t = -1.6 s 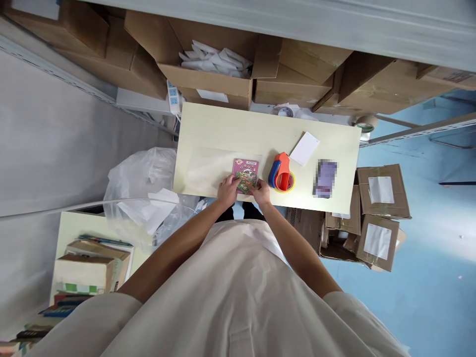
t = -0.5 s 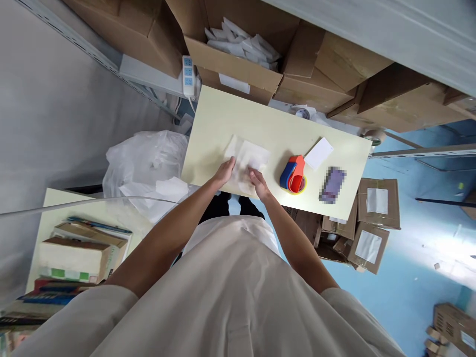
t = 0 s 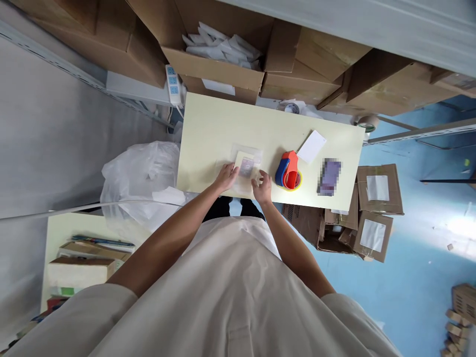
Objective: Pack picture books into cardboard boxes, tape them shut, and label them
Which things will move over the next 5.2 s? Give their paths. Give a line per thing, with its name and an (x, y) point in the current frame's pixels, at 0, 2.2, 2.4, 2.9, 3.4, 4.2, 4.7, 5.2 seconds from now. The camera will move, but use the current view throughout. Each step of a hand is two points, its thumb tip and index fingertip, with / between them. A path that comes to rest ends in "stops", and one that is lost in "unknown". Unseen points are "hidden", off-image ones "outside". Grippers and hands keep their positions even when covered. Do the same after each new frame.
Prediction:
pink picture book: (245, 171) (204, 120) stops
white foam wrapping sheet: (242, 168) (204, 118) stops
left hand: (238, 168)/(236, 165) (193, 141)/(192, 134) (194, 152)/(192, 145) (206, 194)/(207, 190) (175, 279)/(179, 267) outside outside outside
right hand: (250, 178)/(255, 171) (215, 142)/(218, 137) (219, 149)/(225, 143) (225, 197)/(227, 191) (197, 241)/(198, 230) outside outside outside

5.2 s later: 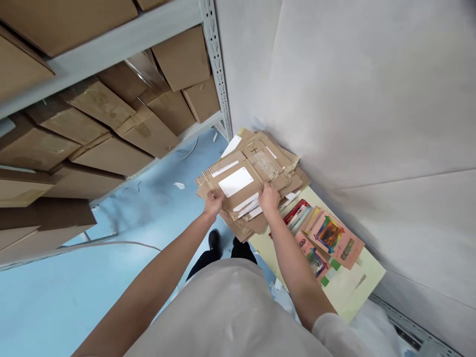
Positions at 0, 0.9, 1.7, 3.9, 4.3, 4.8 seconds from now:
small cardboard box: (238, 183) (210, 204) outside outside outside outside
left hand: (225, 192)/(219, 191) (178, 189)/(182, 178) outside unknown
right hand: (262, 191)/(262, 184) (267, 267)/(278, 251) outside outside outside outside

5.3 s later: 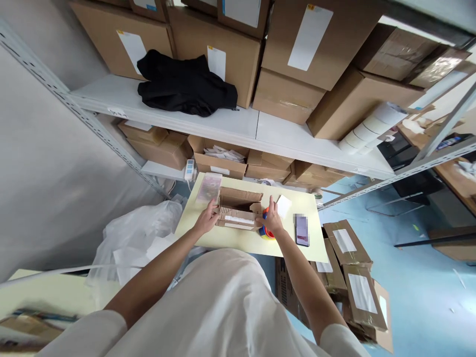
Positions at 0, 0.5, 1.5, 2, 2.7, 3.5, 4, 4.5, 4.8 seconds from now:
small cardboard box: (239, 208) (240, 213) (239, 215) (238, 223) (235, 222) (236, 222) stops
orange and blue tape dispenser: (266, 225) (266, 225) (268, 221) (247, 214) (249, 215) (257, 219) (260, 218) (281, 220) (274, 218)
left hand: (220, 215)/(213, 198) (228, 221)/(220, 199) (235, 225)/(232, 211) (235, 230)/(235, 215) (237, 206)/(236, 211) (216, 214)/(218, 219) (227, 236)/(235, 203) (225, 231)/(233, 204) (229, 233)/(235, 205)
right hand: (258, 219)/(268, 197) (255, 231)/(259, 207) (263, 230)/(264, 230) (255, 209)/(264, 219) (257, 209)/(267, 219) (262, 214)/(273, 222) (264, 213)/(273, 223) (286, 216)/(295, 224) (279, 216)/(287, 221)

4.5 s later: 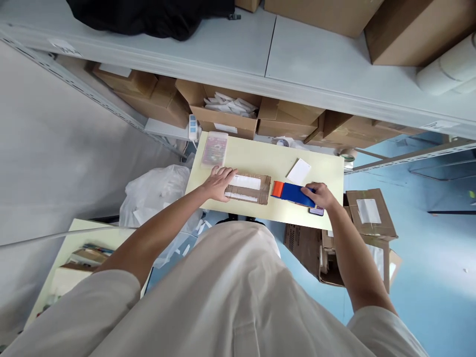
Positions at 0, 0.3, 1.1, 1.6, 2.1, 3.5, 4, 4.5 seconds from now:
small cardboard box: (245, 186) (243, 187) (233, 186) (235, 185) (236, 186) (244, 187) (242, 185) (246, 180)
orange and blue tape dispenser: (293, 193) (285, 189) (281, 190) (285, 193) (280, 197) stops
left hand: (229, 199)/(237, 172) (234, 202)/(239, 172) (255, 202)/(262, 189) (253, 195)/(255, 173) (217, 198)/(212, 179) (228, 187)/(224, 182) (229, 185)/(229, 183) (228, 171)/(226, 171)
right hand: (299, 190)/(309, 199) (291, 187)/(300, 194) (277, 189)/(287, 193) (281, 197)/(283, 198) (253, 205)/(262, 185) (256, 196)/(264, 189) (256, 204)/(258, 190) (261, 199)/(262, 183)

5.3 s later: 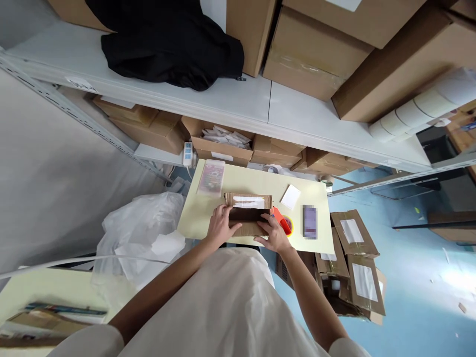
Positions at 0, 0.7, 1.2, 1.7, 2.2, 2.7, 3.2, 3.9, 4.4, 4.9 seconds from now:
pink picture book: (211, 178) (211, 178) (211, 178) (211, 178) (211, 178) (211, 178) (211, 175) (252, 202) (250, 203) (241, 204)
white foam wrapping sheet: (211, 177) (211, 177) (211, 177) (211, 177) (211, 177) (211, 177) (211, 174) (252, 203) (250, 203) (241, 204)
small cardboard box: (248, 214) (249, 201) stops
left hand: (238, 223)/(234, 208) (237, 218)/(229, 202) (235, 222)/(227, 201) (234, 220)/(227, 197) (233, 222)/(228, 195) (207, 188)/(198, 184) (202, 186)/(203, 180) (233, 199)/(245, 197) (234, 201)/(240, 191) (226, 225)/(226, 197)
right hand: (257, 234)/(256, 223) (270, 184)/(266, 181) (263, 204)/(263, 190) (277, 203)/(273, 192) (259, 224)/(273, 199) (257, 222)/(270, 201) stops

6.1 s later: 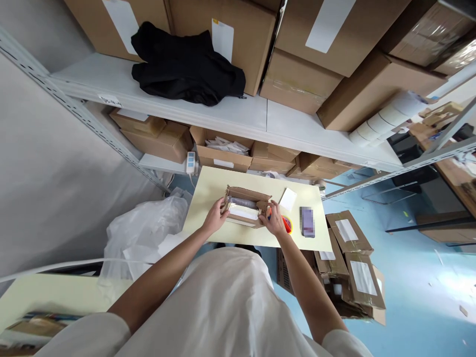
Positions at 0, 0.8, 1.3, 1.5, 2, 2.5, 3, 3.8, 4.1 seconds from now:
small cardboard box: (246, 207) (250, 207) (251, 207) (252, 210) (250, 215) stops
orange and blue tape dispenser: (285, 223) (285, 223) (281, 217) (280, 219) (275, 197) (266, 208) (265, 208) (270, 212) (271, 212)
left hand: (228, 211)/(225, 198) (235, 211)/(236, 196) (243, 223)/(244, 195) (243, 225)/(243, 199) (242, 229)/(243, 206) (244, 207)/(243, 200) (246, 208)/(248, 212) (229, 211)/(228, 207) (244, 229)/(241, 197)
right hand: (261, 215)/(267, 202) (266, 211)/(265, 201) (277, 225)/(279, 220) (275, 230)/(277, 226) (282, 191)/(286, 202) (267, 200)/(275, 209) (267, 203)/(275, 210) (273, 208)/(279, 214) (273, 207)/(279, 213)

